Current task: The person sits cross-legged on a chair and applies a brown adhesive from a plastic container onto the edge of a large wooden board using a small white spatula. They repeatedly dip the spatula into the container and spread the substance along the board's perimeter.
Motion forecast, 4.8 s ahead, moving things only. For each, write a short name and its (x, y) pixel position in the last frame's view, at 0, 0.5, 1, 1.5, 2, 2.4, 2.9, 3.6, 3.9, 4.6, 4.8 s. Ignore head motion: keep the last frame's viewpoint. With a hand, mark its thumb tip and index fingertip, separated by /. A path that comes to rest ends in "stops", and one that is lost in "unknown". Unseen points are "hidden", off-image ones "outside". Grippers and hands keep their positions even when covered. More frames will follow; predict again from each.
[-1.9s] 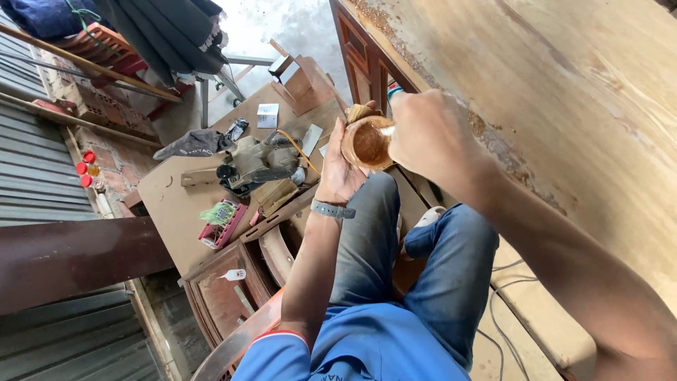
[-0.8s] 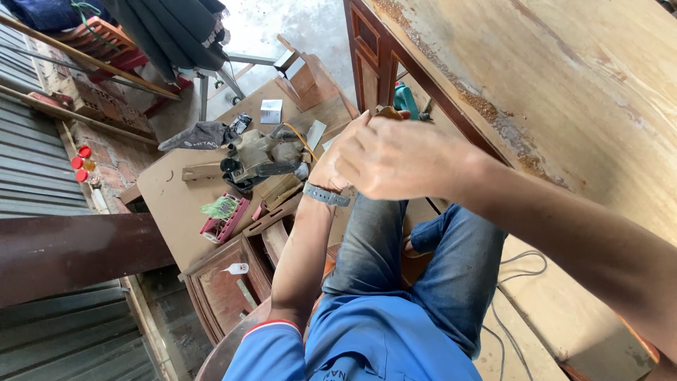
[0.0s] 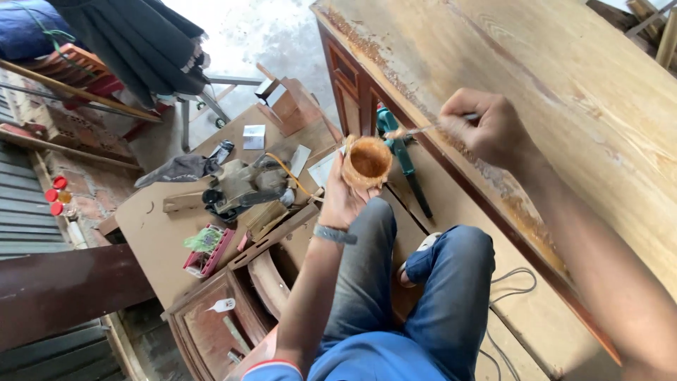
plastic jar of brown adhesive with cardboard pad: (367, 162) (378, 208) (374, 207) (371, 201) stops
small white spatula: (425, 129) (416, 84) (407, 77) (403, 72) (412, 85) (420, 97) (433, 102) (407, 88) (403, 87) (394, 87) (394, 81)
left hand: (339, 150)/(374, 153) (361, 187)/(384, 179) (359, 185)/(384, 176) (360, 178)/(385, 172) (358, 178)/(385, 172) (354, 181)/(383, 173) stops
right hand: (440, 119)/(440, 122) (435, 79)/(433, 76) (420, 70)/(419, 71) (423, 66)/(416, 68) (433, 68)/(419, 79) (436, 93)/(434, 97) (444, 106)/(440, 106) (413, 99)/(411, 92) (406, 105)/(404, 101) (385, 110)/(392, 105) (385, 104)/(390, 105)

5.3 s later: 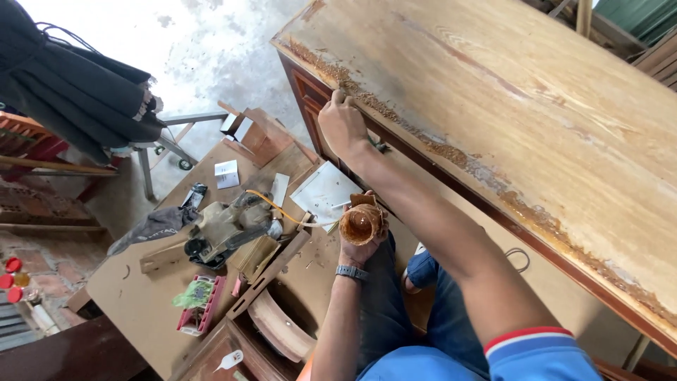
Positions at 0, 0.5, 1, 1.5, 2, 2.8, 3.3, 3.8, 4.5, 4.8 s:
small white spatula: (343, 88) (377, 88) (363, 91) (357, 106) (357, 58) (372, 80) (374, 81) (373, 79) (385, 80) (366, 67)
right hand: (332, 114)/(338, 110) (387, 105)/(378, 98) (371, 118)/(369, 107) (357, 134)/(357, 118) (378, 55)/(374, 66) (388, 71)/(379, 70) (388, 71)/(382, 71) (394, 72)/(387, 68) (406, 68)/(399, 72) (384, 63)/(380, 61)

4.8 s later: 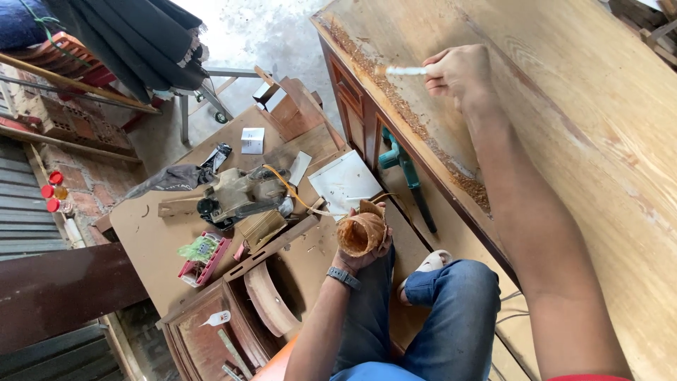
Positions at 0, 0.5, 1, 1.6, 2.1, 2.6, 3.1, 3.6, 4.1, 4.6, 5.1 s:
plastic jar of brown adhesive with cardboard pad: (360, 234) (361, 227) (358, 222) (370, 235) (384, 251) (390, 236) (380, 240) (369, 252) (366, 245) (370, 245) (391, 237)
small white spatula: (407, 71) (463, 90) (374, 260) (402, 251) (419, 250) (423, 244) (403, 270) (381, 300) (386, 290) (388, 287) (410, 268)
left hand: (354, 209)/(382, 206) (351, 209)/(380, 206) (316, 201)/(350, 188) (331, 208)/(363, 188) (332, 239)/(357, 199) (355, 221)/(387, 200) (369, 211)/(405, 226) (342, 217)/(387, 199) (332, 212)/(372, 183) (340, 211)/(377, 183) (365, 197)/(397, 175)
right hand: (428, 71)/(425, 67) (482, 90)/(477, 88) (405, 267)/(399, 265) (414, 258)/(422, 252) (446, 249)/(435, 270) (457, 244)/(444, 242) (423, 272)/(414, 256) (402, 319)/(401, 313) (402, 306)/(400, 304) (409, 297)/(401, 297) (436, 257)/(413, 243)

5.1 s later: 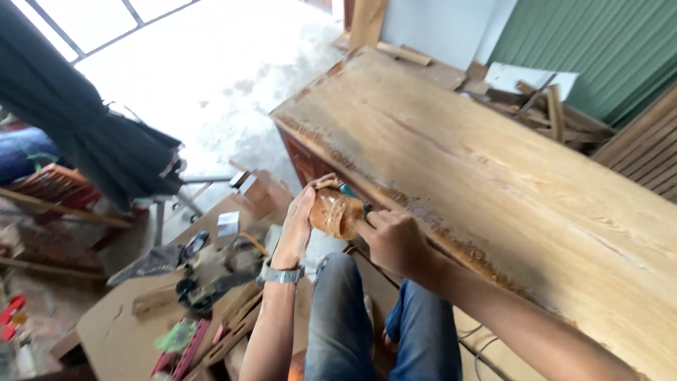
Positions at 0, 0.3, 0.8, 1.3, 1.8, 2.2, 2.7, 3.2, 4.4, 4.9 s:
plastic jar of brown adhesive with cardboard pad: (334, 214) (346, 215) (349, 212) (337, 226) (328, 238) (326, 236) (326, 236) (326, 235) (326, 237) (297, 246)
small white spatula: (353, 235) (362, 232) (370, 225) (394, 186) (392, 183) (388, 188) (398, 187) (384, 188) (388, 193) (398, 211)
left hand: (310, 185)/(330, 174) (324, 185)/(343, 174) (321, 190)/(337, 180) (311, 224)/(334, 221) (309, 232)/(330, 225) (309, 231)/(331, 226) (308, 231)/(330, 227) (309, 231)/(331, 227) (309, 234)/(331, 229) (296, 236)/(298, 224)
right hand: (370, 226)/(352, 220) (370, 225)/(353, 228) (384, 226)/(375, 221) (407, 188)/(399, 184) (408, 177)/(398, 181) (423, 186)/(401, 189) (425, 181)/(408, 187) (413, 183)/(393, 189) (415, 200)/(398, 198) (421, 212)/(406, 207)

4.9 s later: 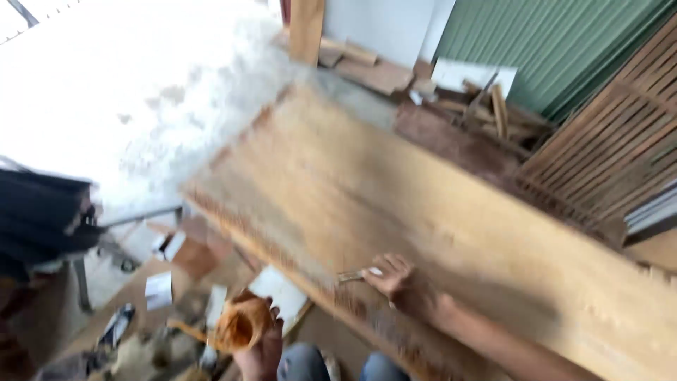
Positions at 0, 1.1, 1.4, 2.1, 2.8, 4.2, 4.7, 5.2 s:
plastic jar of brown adhesive with cardboard pad: (241, 324) outside outside hidden hidden outside outside outside
small white spatula: (358, 274) hidden hidden hidden hidden outside outside outside
left hand: (238, 312)/(242, 293) outside outside unknown

